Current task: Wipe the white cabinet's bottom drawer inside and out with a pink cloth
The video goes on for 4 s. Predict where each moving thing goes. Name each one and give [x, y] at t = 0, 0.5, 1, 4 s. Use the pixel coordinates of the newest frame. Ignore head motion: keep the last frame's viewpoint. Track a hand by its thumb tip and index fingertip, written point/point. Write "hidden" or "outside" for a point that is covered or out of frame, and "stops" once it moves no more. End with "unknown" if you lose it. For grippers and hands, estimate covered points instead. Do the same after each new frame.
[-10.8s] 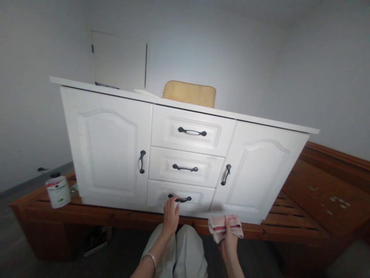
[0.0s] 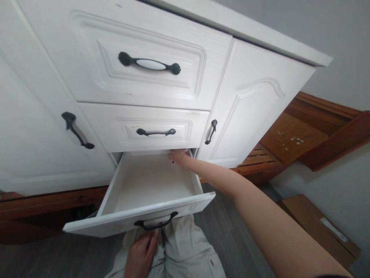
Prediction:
pink cloth: hidden [187, 183] [187, 190] [136, 178]
white drawer with black handle: [151, 202] [153, 201] [155, 201] [161, 164]
left hand: [157, 235]/[159, 236] [156, 228]/[159, 224] [163, 227]/[167, 226] [151, 207]/[148, 197]

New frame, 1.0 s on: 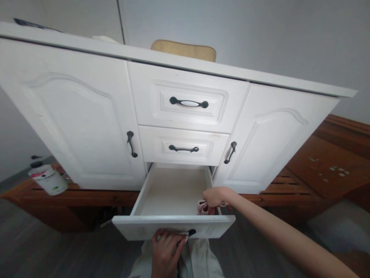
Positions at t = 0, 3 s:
pink cloth: [205, 207] [159, 188]
white drawer with black handle: [175, 212] [181, 178]
left hand: [181, 240]/[185, 241] [169, 219]/[167, 209]
right hand: [210, 208]/[212, 209] [157, 191]/[156, 187]

